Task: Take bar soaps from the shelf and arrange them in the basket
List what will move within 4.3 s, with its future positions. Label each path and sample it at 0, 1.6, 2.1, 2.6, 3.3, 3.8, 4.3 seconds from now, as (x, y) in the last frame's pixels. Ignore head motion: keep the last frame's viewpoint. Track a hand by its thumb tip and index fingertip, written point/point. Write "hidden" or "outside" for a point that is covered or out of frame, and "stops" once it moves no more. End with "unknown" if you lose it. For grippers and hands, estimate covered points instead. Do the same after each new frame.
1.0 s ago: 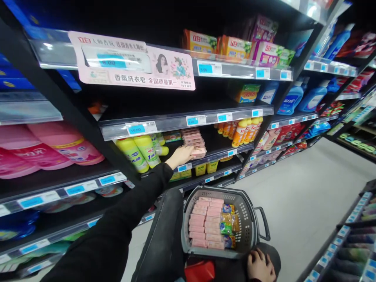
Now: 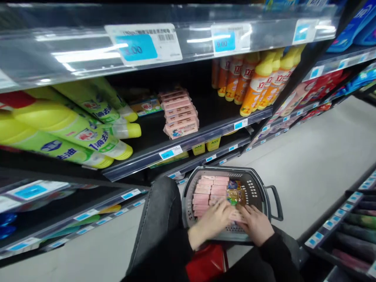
pink wrapped bar soap: (236, 215) (236, 188) (234, 181) stops
pink wrapped bar soap: (183, 130) (183, 130) (183, 130) (181, 130) (151, 229) (253, 178) (236, 185)
left hand: (230, 217)/(234, 208) (212, 235)/(212, 227) (213, 229)/(215, 222) (216, 219)/(219, 215) (216, 223)/(219, 214) (217, 225)/(219, 215) (215, 229)/(215, 217)
right hand: (239, 218)/(235, 206) (229, 176)/(231, 175) (226, 170)/(225, 176) (186, 133)/(183, 117) (164, 209)/(156, 197) (253, 188)/(251, 181) (241, 192)/(239, 186)

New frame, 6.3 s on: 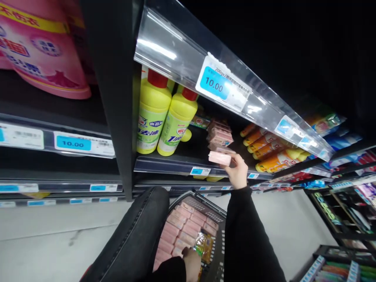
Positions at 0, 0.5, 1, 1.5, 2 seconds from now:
pink wrapped bar soap: (220, 158) (290, 233) (233, 237) (210, 238) (210, 238)
left hand: outside/(198, 269) (190, 281)/(196, 271) (195, 281)/(196, 268) outside/(187, 266) outside/(187, 270)
right hand: (222, 163)/(226, 157) (281, 211)/(266, 204) unknown

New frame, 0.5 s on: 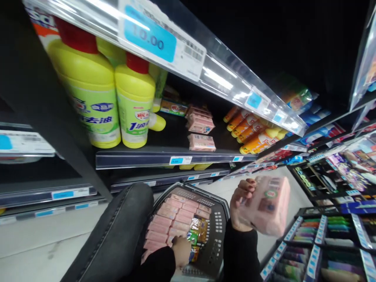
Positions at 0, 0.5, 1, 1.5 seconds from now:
pink wrapped bar soap: (266, 205) (221, 218) (203, 223) (203, 223)
left hand: (183, 265)/(189, 255) (188, 265)/(188, 253) (180, 268)/(180, 253) (181, 271)/(180, 256)

